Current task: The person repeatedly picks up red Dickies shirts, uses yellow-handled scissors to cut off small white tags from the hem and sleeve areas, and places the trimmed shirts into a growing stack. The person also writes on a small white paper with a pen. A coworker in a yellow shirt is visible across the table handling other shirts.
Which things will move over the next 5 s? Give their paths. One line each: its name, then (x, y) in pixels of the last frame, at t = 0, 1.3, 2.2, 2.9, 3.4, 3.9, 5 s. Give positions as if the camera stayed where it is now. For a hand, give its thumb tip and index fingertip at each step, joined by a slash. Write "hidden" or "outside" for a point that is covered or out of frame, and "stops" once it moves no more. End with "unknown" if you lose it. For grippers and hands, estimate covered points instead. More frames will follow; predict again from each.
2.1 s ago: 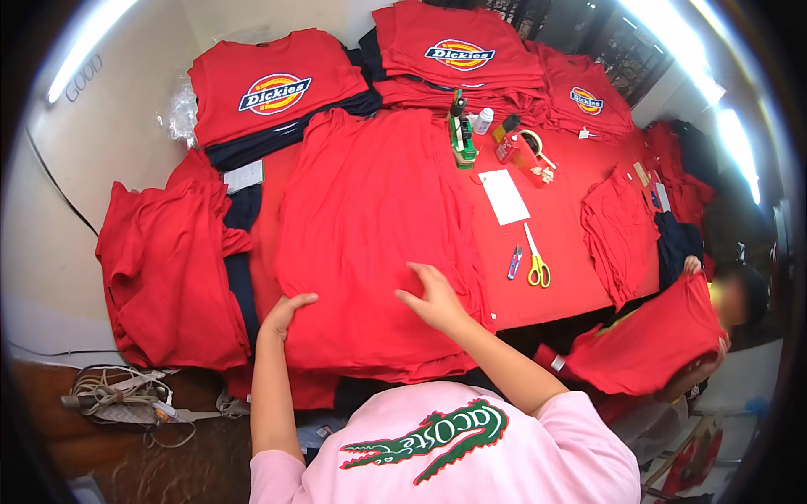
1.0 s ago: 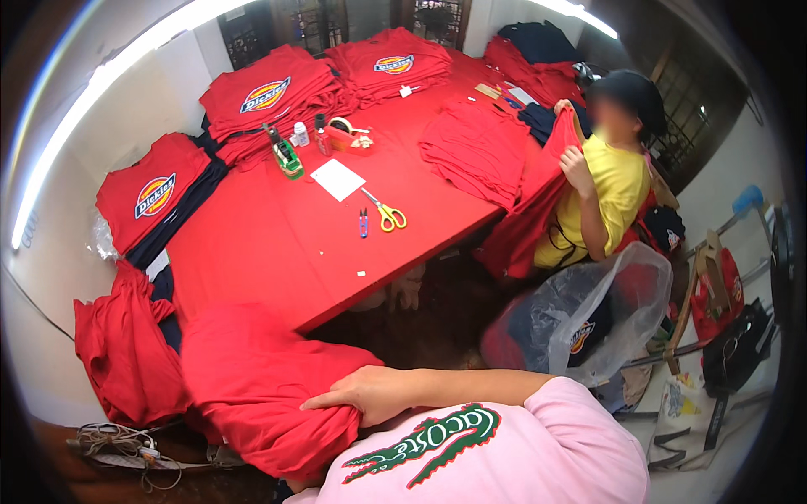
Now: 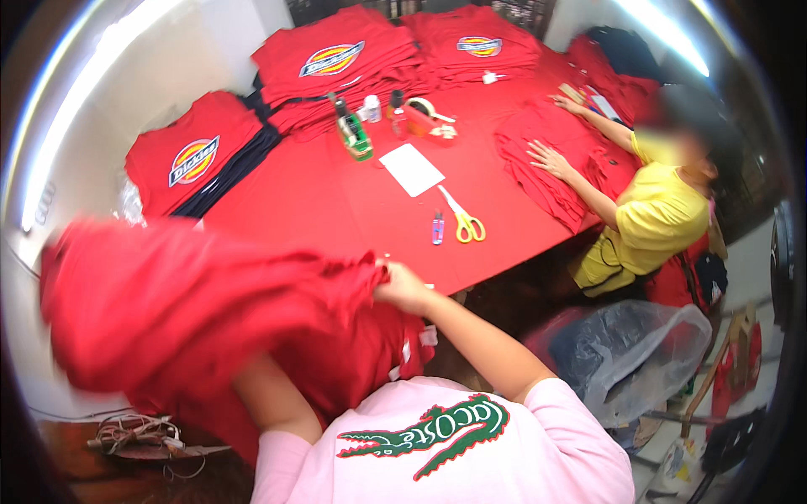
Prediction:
stack of red sleeveless shirts: (227, 315) (298, 276) (305, 285) stops
red sleeveless shirt: hidden (300, 283) (302, 273) (300, 246) (302, 275) (302, 275) (290, 272)
left hand: (189, 249)/(157, 246) (230, 304)/(216, 299) (224, 258)/(202, 258) (205, 191)/(192, 192) (284, 304)/(262, 285) (315, 312)/(286, 296) (312, 334)/(324, 322)
right hand: (365, 296)/(354, 275) (373, 188)/(373, 193) (340, 193)/(356, 180) (296, 123)/(304, 110) (368, 322)/(366, 312) (483, 307)/(484, 308) (431, 310)/(440, 307)

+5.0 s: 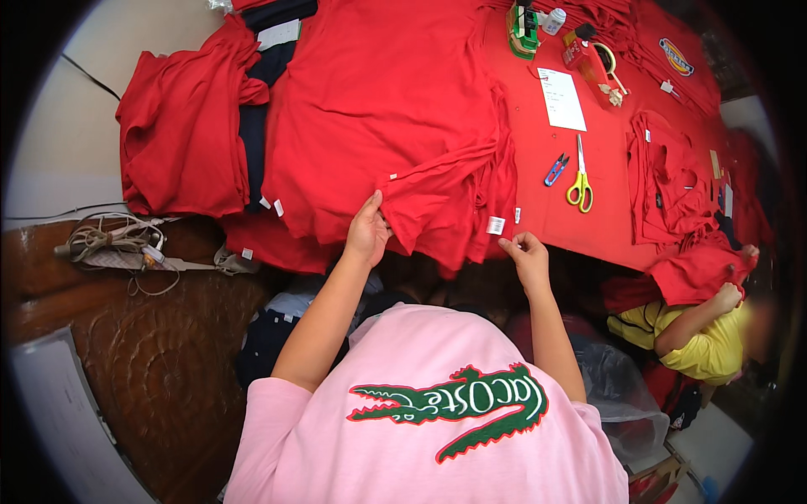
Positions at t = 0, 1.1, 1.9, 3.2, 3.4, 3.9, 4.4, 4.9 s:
red sleeveless shirt: (385, 113) (388, 123) (389, 137) (394, 107) (406, 105) (393, 100) stops
blue thread snips: (556, 170) (556, 170) (556, 170) (556, 170) (556, 170) (558, 174) (557, 157) (433, 132)
left hand: (376, 191)/(394, 185) (407, 206)/(413, 207) (278, 168)/(276, 171) (309, 165)/(306, 158) (313, 167)/(310, 162) (305, 192)/(303, 191) (301, 191)/(297, 190) (307, 174)/(304, 167)
right hand: (502, 242)/(512, 245) (526, 240)/(528, 237) (496, 182)/(502, 185) (507, 206)/(513, 207) (509, 213)/(515, 215) (559, 183)/(568, 173) (559, 161)/(562, 148) (439, 128)/(436, 121)

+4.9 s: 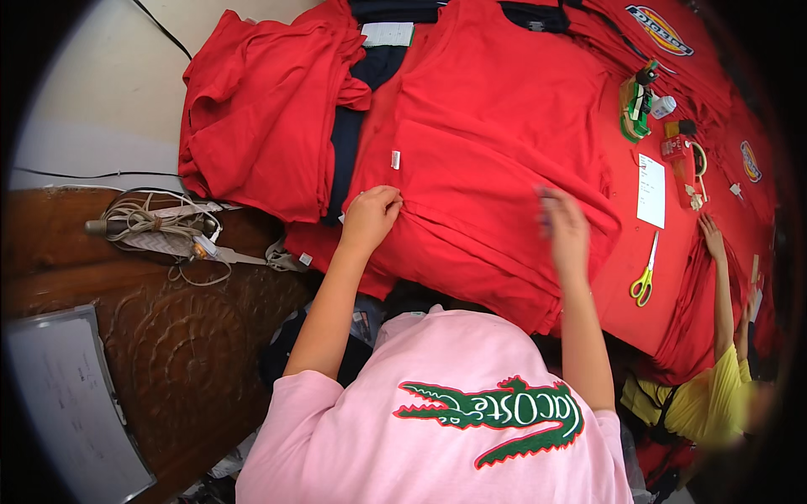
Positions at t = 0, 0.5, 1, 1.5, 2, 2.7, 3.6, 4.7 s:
blue thread snips: (545, 208) (410, 203) (539, 193) (605, 293) (552, 250) (619, 285) (612, 282) (481, 217)
left hand: (398, 204)/(397, 196) (398, 207)/(395, 200) (382, 282)/(395, 274) (386, 204)/(380, 191) (426, 207)/(460, 212) (386, 184)/(433, 180) (385, 191)/(430, 182) (443, 227)/(453, 205)
right hand: (549, 205)/(547, 194) (417, 213)/(426, 209) (541, 203)/(546, 194) (595, 285)/(604, 279) (550, 244)/(552, 234) (617, 274)/(622, 264) (609, 273)/(613, 264) (465, 220)/(469, 213)

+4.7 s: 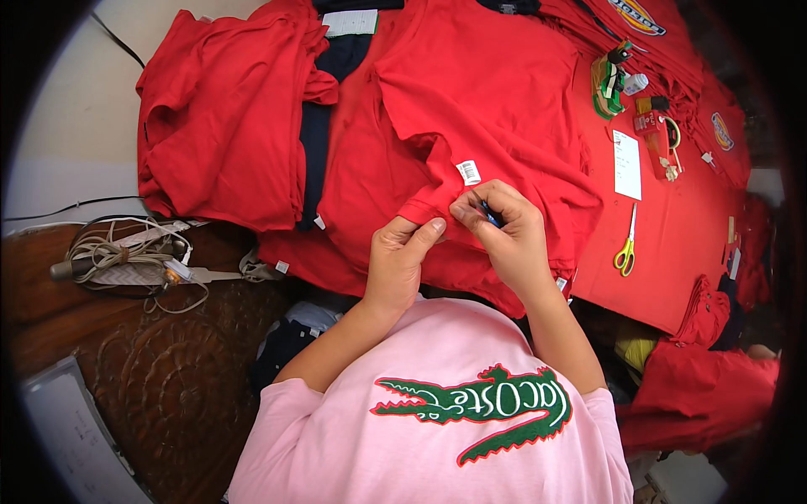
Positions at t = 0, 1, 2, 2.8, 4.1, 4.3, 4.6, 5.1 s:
red sleeveless shirt: (485, 132) (510, 134) (614, 132) (638, 142) (608, 125) (578, 120) (543, 126) (478, 136)
blue thread snips: (490, 214) (524, 222) (617, 227) stops
small piece of masking tape: hidden hidden hidden hidden (557, 196) (516, 196) hidden hidden
left hand: (436, 222)/(443, 198) (438, 218)/(438, 195) (490, 184)/(503, 181) (511, 207)/(525, 184) (505, 205)/(512, 180) (484, 212)/(492, 185) (440, 222)/(450, 202) (344, 256)/(353, 243)
right hand: (460, 214)/(462, 206) (509, 218)/(511, 203) (672, 161)/(672, 158) (673, 166)/(671, 160) (567, 188)/(582, 163) (520, 188)/(539, 164) (471, 202)/(488, 195) (547, 164)/(549, 159)

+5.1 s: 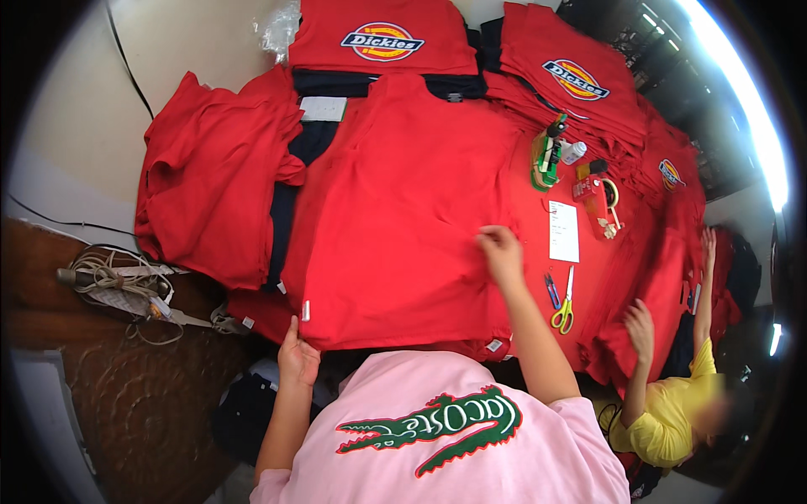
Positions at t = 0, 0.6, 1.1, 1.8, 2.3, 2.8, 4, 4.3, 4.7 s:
red sleeveless shirt: (410, 220) (411, 218) (416, 241) (431, 164) (435, 140) stops
red sleeveless shirt: hidden hidden hidden (387, 287) (385, 288) (395, 272) (407, 252) (402, 242) (380, 245)
yellow-handled scissors: (566, 306) (566, 306) (566, 306) (566, 306) (566, 306) (566, 306) (562, 304) (456, 281) (365, 271)
left hand: (297, 318)/(306, 308) (284, 316)/(292, 313) (290, 327)/(296, 324) (296, 98)/(304, 83) (291, 266)/(290, 258) (296, 201)/(294, 197) (337, 255)/(325, 239) (351, 248)/(323, 215) (331, 263)/(301, 231)
right hand: (477, 239)/(479, 234) (486, 310)/(497, 307) (486, 349)/(498, 332) (577, 176)/(584, 154) (477, 330)/(481, 329) (536, 282)/(541, 300) (558, 310)/(564, 314) (463, 293)/(465, 285) (389, 297)/(403, 272)

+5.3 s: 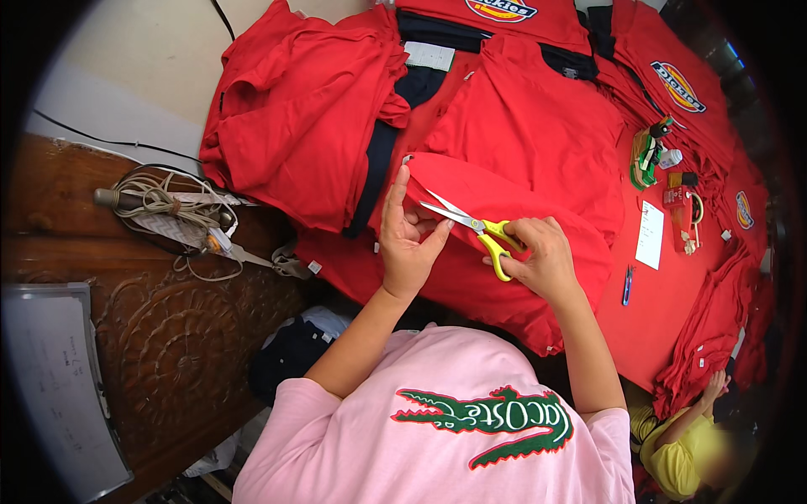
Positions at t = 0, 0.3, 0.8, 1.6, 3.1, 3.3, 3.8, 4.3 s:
red sleeveless shirt: (511, 202) (513, 201) (521, 205) (530, 206) (532, 192) (530, 201) (537, 204) (545, 202)
yellow-handled scissors: (480, 228) (488, 233) (492, 231) (502, 232) (633, 333) (626, 327) (601, 260) (584, 265)
left hand: (448, 222)/(402, 166) (442, 215)/(402, 166) (465, 227)/(421, 167) (481, 238)/(437, 171) (406, 134)/(420, 122) (447, 191)/(450, 178) (493, 217)/(501, 205) (506, 218)/(521, 208)
right hand: (494, 258)/(512, 238) (500, 262)/(517, 247) (500, 263)/(522, 249) (508, 260)/(525, 252) (619, 331)/(613, 331) (611, 328)/(606, 329) (577, 270)/(578, 272) (528, 276)/(563, 257)

